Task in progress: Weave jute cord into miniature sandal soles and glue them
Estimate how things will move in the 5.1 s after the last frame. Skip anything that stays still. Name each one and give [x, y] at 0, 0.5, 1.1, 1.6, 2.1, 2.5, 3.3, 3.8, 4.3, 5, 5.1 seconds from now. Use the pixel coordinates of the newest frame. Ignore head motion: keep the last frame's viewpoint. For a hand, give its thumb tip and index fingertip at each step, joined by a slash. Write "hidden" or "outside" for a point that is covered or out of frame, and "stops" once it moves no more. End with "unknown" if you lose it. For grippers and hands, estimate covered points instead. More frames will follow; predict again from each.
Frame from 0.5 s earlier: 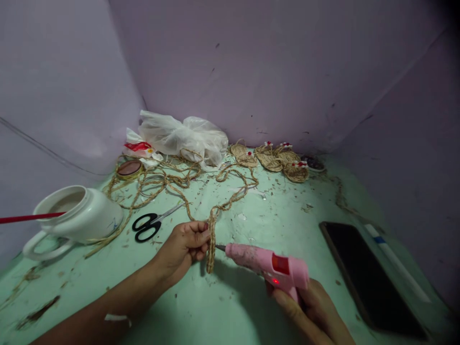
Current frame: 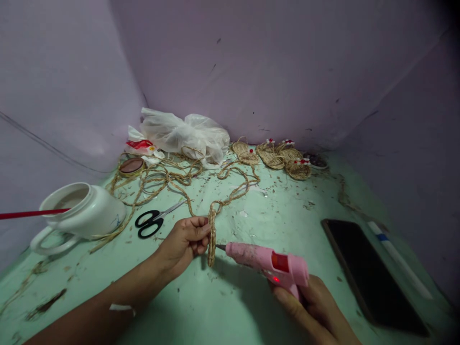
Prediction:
pink hot glue gun: hidden [274, 266] [273, 265] [273, 266] [274, 267] [273, 269] [267, 275] [311, 213] [295, 190] [286, 196] [286, 196]
coiled jute cord sole: [212, 239] [211, 235] [210, 236] [210, 235] [210, 234] [209, 233] [207, 229] [207, 240] [208, 252] stops
left hand: [217, 228]/[210, 232] [214, 226]/[208, 229] [213, 226]/[207, 228] [213, 226]/[207, 227] [213, 225]/[207, 227] [213, 224]/[207, 225] [209, 220]/[203, 220] [212, 228]/[205, 230] [215, 237]/[210, 240] stops

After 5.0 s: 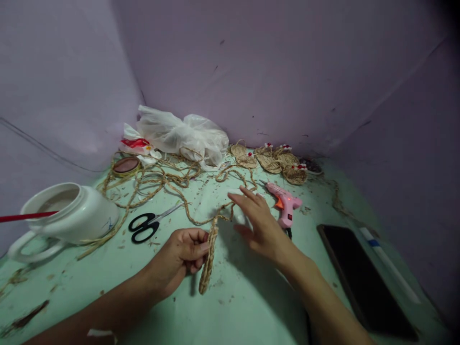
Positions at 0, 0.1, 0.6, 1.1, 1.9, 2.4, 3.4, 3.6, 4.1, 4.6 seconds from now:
coiled jute cord sole: [208, 261] [208, 259] [206, 255] [204, 252] [216, 246] [208, 253] [209, 247] [208, 242] [210, 231] [211, 247]
left hand: [216, 246]/[210, 250] [216, 245]/[209, 248] [217, 241]/[208, 247] [214, 239]/[206, 244] [208, 253]/[211, 258] [217, 245]/[207, 249] unknown
right hand: [240, 222]/[226, 198] [235, 223]/[222, 201] [234, 221]/[223, 222] [236, 223]/[223, 223] [230, 234]/[238, 249] [225, 230]/[231, 241] [216, 239]/[205, 241] [217, 240]/[204, 238] [216, 258]/[213, 226] [222, 245]/[223, 214]

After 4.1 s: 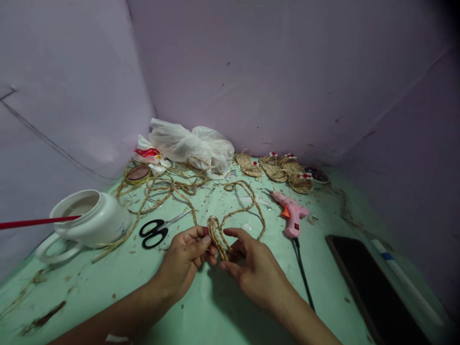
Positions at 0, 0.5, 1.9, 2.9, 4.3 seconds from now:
coiled jute cord sole: [218, 239] [219, 254] [238, 263] [244, 270] [246, 273]
left hand: [218, 239]/[215, 237] [224, 246]/[215, 250] [210, 278]/[206, 282] [234, 272]/[234, 279] [240, 264]/[240, 269]
right hand: [224, 266]/[220, 234] [230, 252]/[231, 222] [260, 273]/[254, 266] [260, 280]/[252, 269] [265, 285]/[250, 273]

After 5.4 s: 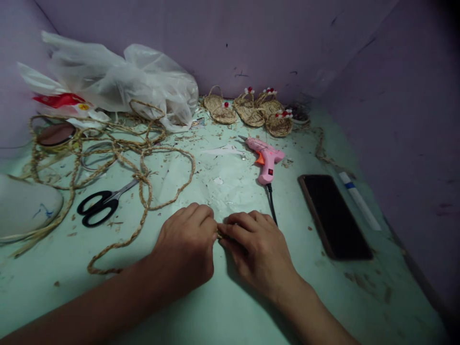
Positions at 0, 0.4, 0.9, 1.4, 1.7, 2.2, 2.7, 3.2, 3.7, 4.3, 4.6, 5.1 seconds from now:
coiled jute cord sole: [218, 235] [218, 233] [203, 222] [203, 221] [204, 221] [204, 222] [201, 221] [203, 221] [208, 224] [210, 228] [209, 231] [205, 231]
left hand: [210, 231]/[212, 238] [207, 228]/[209, 236] [203, 231]/[197, 243] [199, 247]/[207, 257] [205, 241]/[209, 247] [212, 241]/[210, 248] [203, 247]/[206, 251] [205, 255]/[211, 260] [203, 235]/[214, 238] [203, 233]/[204, 237] [197, 237]/[198, 241] [196, 228]/[192, 239]
right hand: [225, 239]/[215, 230] [224, 240]/[216, 230] [225, 237]/[214, 228] [227, 239]/[217, 229] [227, 239]/[217, 230] [228, 237]/[218, 232] [216, 231]/[214, 232] [216, 230]/[216, 230] [219, 230]/[216, 232] [220, 239]/[216, 233] [226, 240]/[216, 233] [224, 241]/[215, 236]

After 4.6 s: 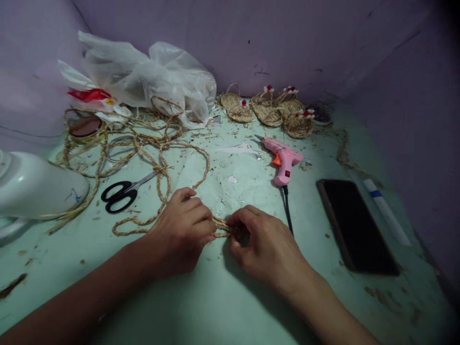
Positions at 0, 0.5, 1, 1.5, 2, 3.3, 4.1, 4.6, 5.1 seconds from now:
coiled jute cord sole: [221, 227] [218, 227] [213, 224] [205, 221] [202, 221] [198, 219] [221, 229] [221, 224] [215, 228]
left hand: [211, 232]/[210, 236] [209, 223]/[205, 233] [200, 218]/[202, 228] [195, 224]/[191, 229] [189, 219]/[184, 226] [198, 221]/[206, 217] [211, 224]/[215, 223] [206, 219]/[212, 223] [207, 227]/[215, 225]
right hand: [238, 238]/[228, 230] [236, 239]/[227, 232] [228, 232]/[224, 231] [213, 228]/[211, 221] [213, 226]/[208, 225] [204, 222]/[202, 221] [232, 239]/[224, 226] [235, 228]/[229, 228] [225, 235]/[221, 229]

